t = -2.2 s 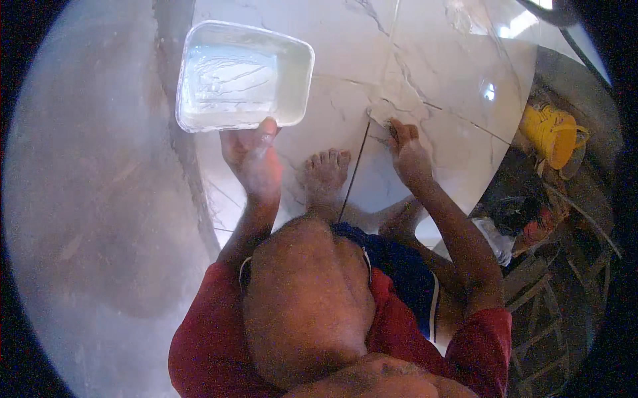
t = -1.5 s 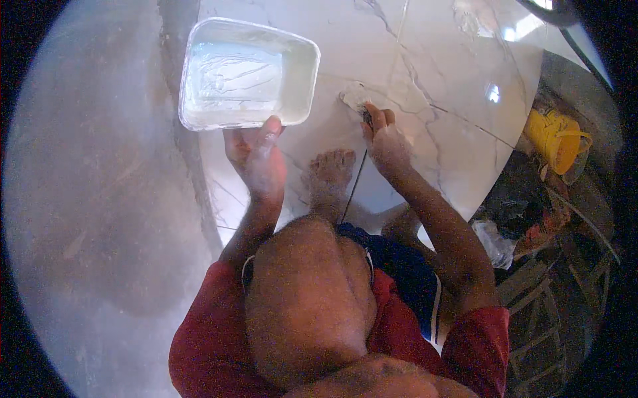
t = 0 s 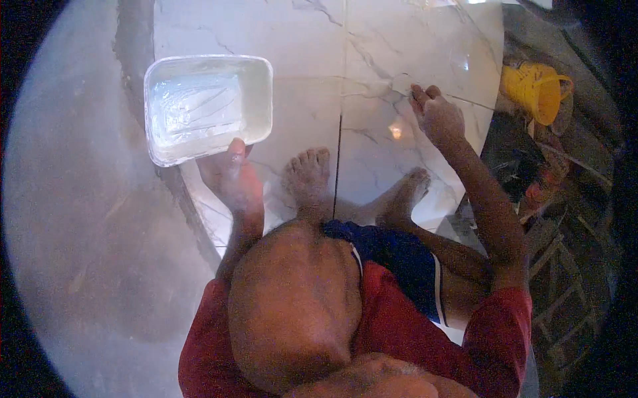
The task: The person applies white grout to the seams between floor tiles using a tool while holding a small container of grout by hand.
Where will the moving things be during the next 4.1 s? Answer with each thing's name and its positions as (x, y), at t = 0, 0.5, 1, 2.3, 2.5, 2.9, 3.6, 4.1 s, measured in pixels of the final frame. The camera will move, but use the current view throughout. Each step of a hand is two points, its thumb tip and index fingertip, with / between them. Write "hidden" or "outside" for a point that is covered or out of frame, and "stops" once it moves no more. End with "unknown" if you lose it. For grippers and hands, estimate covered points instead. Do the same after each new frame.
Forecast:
small grout spatula: (408, 90) (429, 92) (365, 87) (348, 92) (370, 89) (459, 104) (445, 99) (355, 96)
right hand: (409, 100)/(412, 88) (432, 103)/(435, 92) (382, 103)/(377, 92) (360, 105)/(362, 98) (385, 101)/(385, 97) (463, 115)/(465, 107) (445, 110)/(449, 102) (369, 117)/(368, 106)

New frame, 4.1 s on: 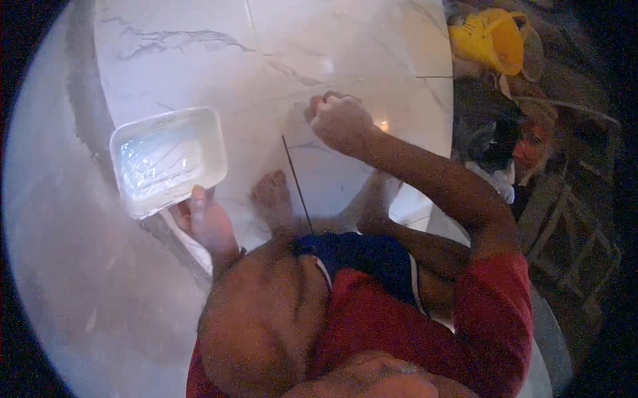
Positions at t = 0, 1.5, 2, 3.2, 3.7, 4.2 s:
small grout spatula: (307, 109) (357, 90) (341, 92) (358, 76) (418, 69) (442, 76)
right hand: (326, 126)/(323, 115) (376, 97)/(366, 89) (364, 99)/(353, 91) (373, 85)/(370, 78) (425, 80)/(423, 73) (437, 79)/(444, 78)

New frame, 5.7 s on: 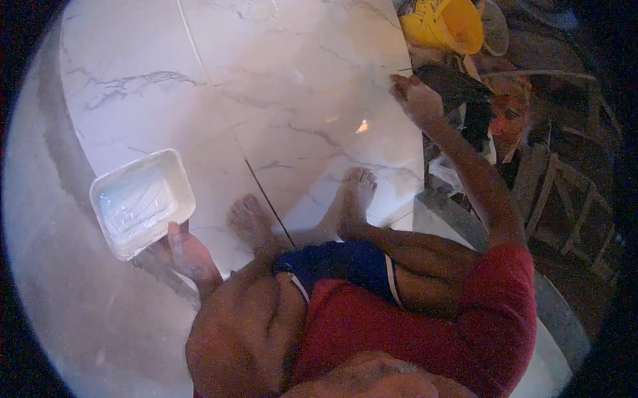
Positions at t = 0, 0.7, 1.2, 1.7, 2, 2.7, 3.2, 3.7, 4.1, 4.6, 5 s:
small grout spatula: (390, 79) (409, 74) (419, 81) (417, 81) (404, 86) (402, 72) (423, 75) (416, 82) (417, 83) (416, 76) (415, 74)
right hand: (397, 88)/(401, 77) (416, 85)/(416, 76) (416, 89)/(420, 85) (414, 95)/(416, 86) (410, 99)/(412, 94) (414, 83)/(416, 80) (426, 81)/(432, 84) (417, 94)/(420, 89) (417, 95)/(418, 87) (414, 89)/(420, 87) (423, 88)/(424, 87)

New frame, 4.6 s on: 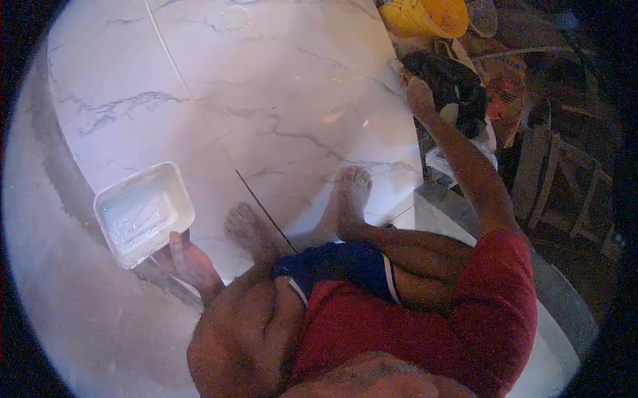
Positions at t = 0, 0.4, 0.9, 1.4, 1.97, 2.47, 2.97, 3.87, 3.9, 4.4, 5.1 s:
white plastic grout tub: (145, 213) (145, 212) (147, 210) (144, 217) (146, 213) (145, 213) (147, 216) (155, 207) (156, 207) (152, 213) (152, 212)
small grout spatula: (401, 70) (400, 67) (413, 77) (401, 73) (386, 84) (400, 60) (362, 91) (397, 70) (404, 66) (309, 109) (285, 125)
right hand: (400, 82)/(406, 80) (409, 80)/(410, 79) (411, 89)/(410, 79) (405, 88)/(407, 83) (391, 97)/(396, 91) (401, 68)/(408, 73) (369, 96)/(380, 94) (384, 78)/(394, 73) (393, 73)/(404, 68) (322, 127)/(325, 120) (300, 138)/(307, 132)

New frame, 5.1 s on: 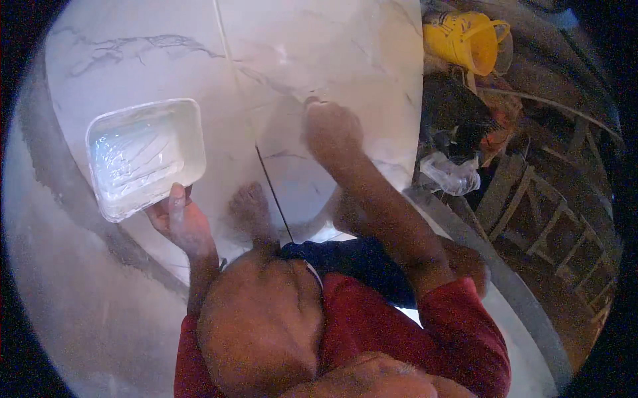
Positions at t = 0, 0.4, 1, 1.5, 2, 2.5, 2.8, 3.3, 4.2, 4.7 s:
small grout spatula: (310, 97) (427, 85) (366, 86) (417, 90) (360, 97) (327, 107) (324, 123) (321, 103) (329, 98) (385, 93)
right hand: (323, 114)/(330, 110) (425, 86)/(434, 87) (369, 100)/(376, 98) (412, 93)/(418, 92) (356, 109)/(363, 109) (329, 128)/(335, 118) (327, 139)/(333, 127) (323, 121)/(330, 110) (330, 113)/(338, 103) (380, 102)/(385, 103)

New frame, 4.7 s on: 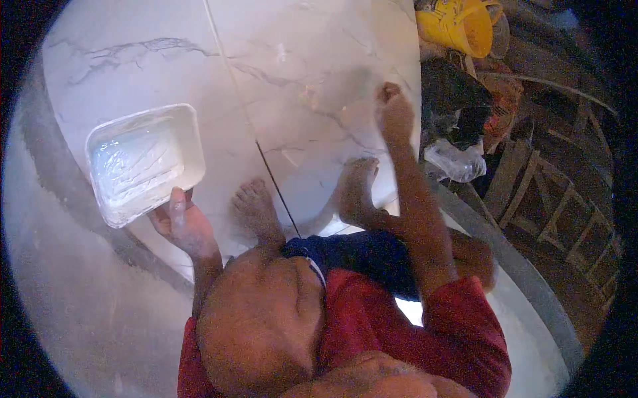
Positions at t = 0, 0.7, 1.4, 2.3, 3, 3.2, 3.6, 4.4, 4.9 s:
small grout spatula: (383, 83) (329, 97) (320, 98) (261, 124) (293, 112) (302, 109) (286, 108) (289, 90) (312, 92)
right hand: (378, 92)/(384, 93) (335, 113)/(343, 104) (330, 106)/(337, 106) (277, 139)/(282, 132) (310, 119)/(300, 110) (317, 118)/(307, 108) (302, 121)/(293, 108) (307, 99)/(292, 89) (326, 104)/(315, 89)

